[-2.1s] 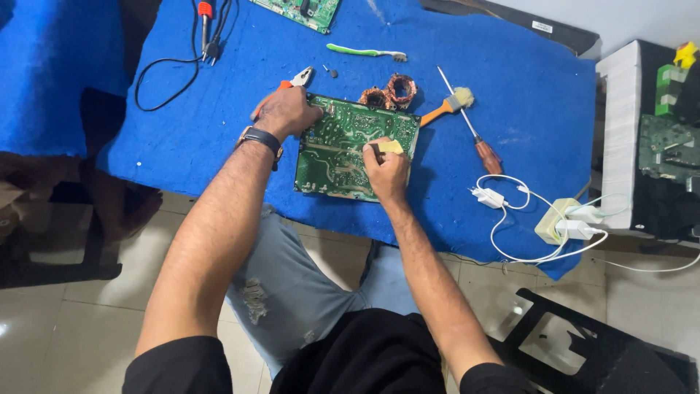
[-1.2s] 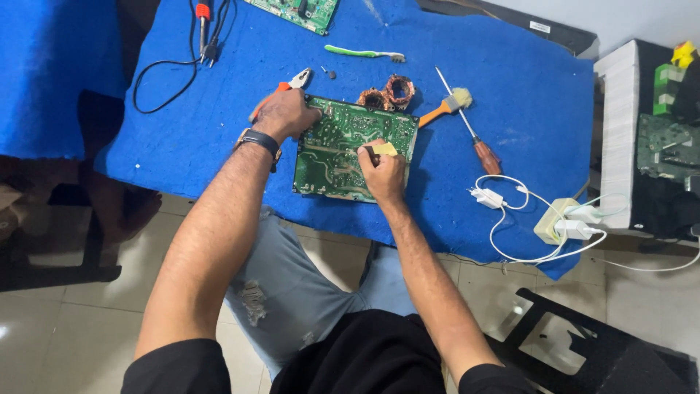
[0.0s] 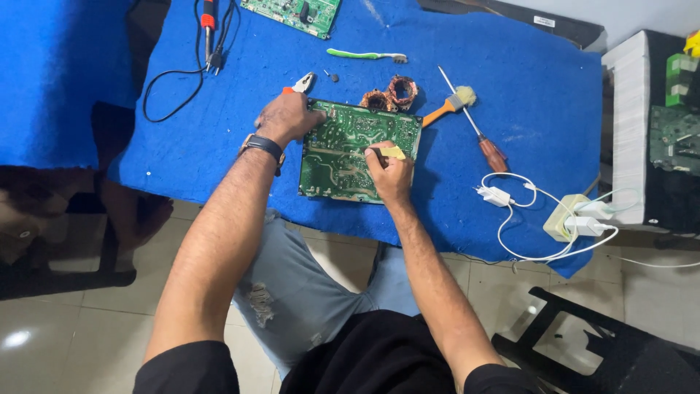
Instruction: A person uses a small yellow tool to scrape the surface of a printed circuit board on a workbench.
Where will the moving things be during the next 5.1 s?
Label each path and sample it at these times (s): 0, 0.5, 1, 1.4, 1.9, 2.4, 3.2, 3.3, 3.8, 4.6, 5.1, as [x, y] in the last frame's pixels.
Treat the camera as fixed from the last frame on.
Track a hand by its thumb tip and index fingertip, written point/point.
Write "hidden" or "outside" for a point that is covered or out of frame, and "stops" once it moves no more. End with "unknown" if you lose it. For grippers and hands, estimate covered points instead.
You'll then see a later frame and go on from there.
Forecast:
left hand: [325, 117]/[305, 117] [344, 121]/[305, 118] [337, 118]/[305, 112] [340, 106]/[330, 83] [333, 105]/[332, 104] [328, 108]/[330, 99] [332, 117]/[328, 112] [331, 114]/[325, 112] [319, 104]/[315, 122] [331, 116]/[323, 116] [324, 119]/[325, 127]

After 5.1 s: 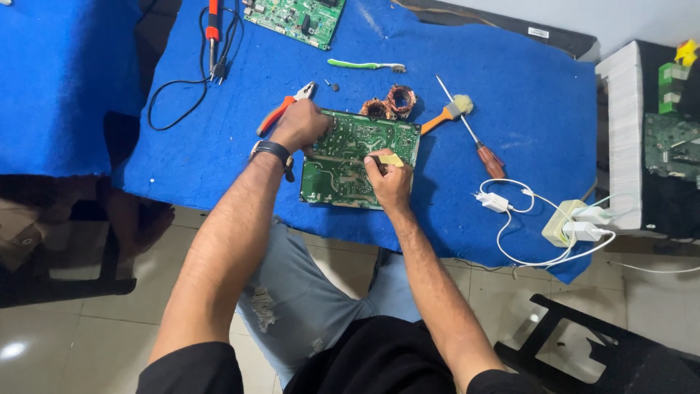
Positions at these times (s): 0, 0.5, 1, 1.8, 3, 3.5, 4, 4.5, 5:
left hand: [323, 127]/[325, 134] [319, 110]/[315, 121] [324, 118]/[325, 113] [323, 119]/[331, 122] [331, 126]/[326, 126] [332, 124]/[332, 129] [317, 115]/[319, 112] [320, 123]/[322, 126] [322, 127]/[325, 128]

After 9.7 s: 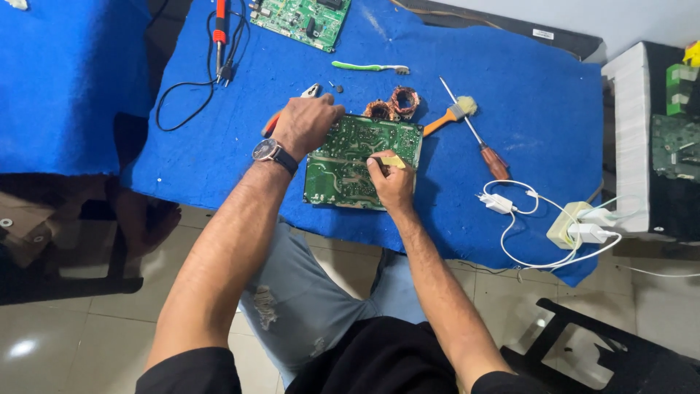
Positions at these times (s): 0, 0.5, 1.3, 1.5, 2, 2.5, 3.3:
left hand: [322, 121]/[332, 122] [329, 126]/[339, 130] [328, 125]/[320, 142] [323, 113]/[316, 114] [326, 131]/[324, 128] [332, 132]/[333, 139] [318, 122]/[329, 123]

